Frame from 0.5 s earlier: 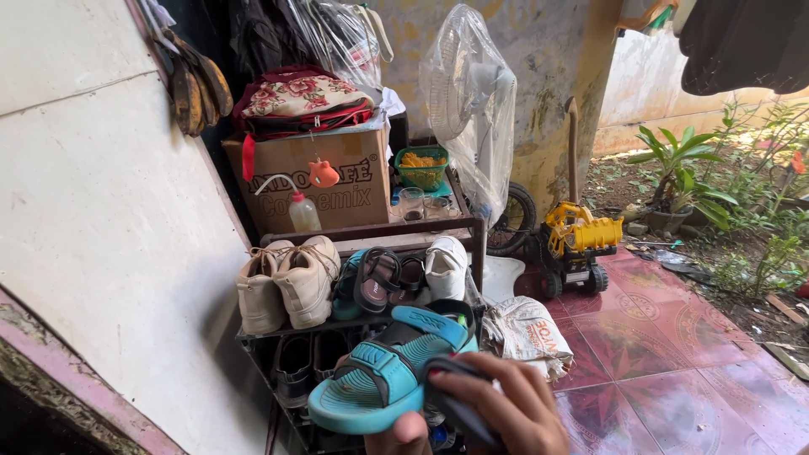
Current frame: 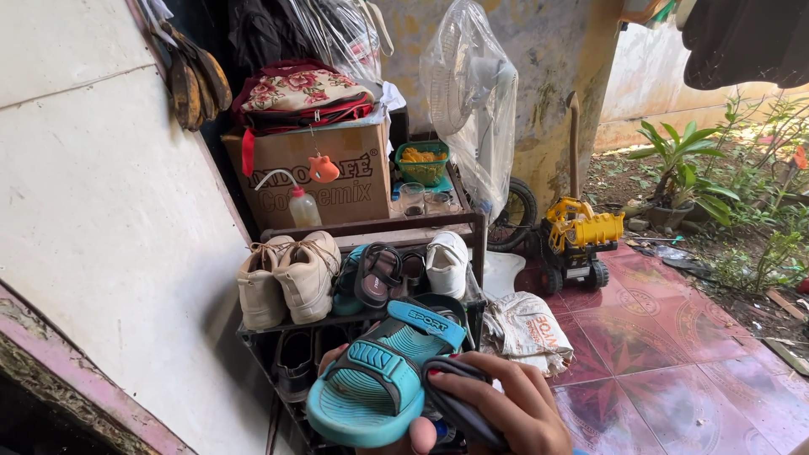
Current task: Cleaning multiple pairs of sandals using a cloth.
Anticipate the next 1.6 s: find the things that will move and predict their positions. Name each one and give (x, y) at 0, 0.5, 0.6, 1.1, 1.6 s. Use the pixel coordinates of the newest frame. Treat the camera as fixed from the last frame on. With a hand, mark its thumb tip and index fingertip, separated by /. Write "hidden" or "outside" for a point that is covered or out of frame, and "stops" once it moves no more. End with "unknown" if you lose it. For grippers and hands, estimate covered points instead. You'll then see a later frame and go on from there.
turquoise strap sandal: hidden (389, 359) (394, 355) (408, 357) (397, 358)
right hand: (460, 412)/(443, 374) (466, 408)/(448, 365) (470, 409)/(447, 362) (414, 403)/(422, 376) (445, 404)/(434, 371)

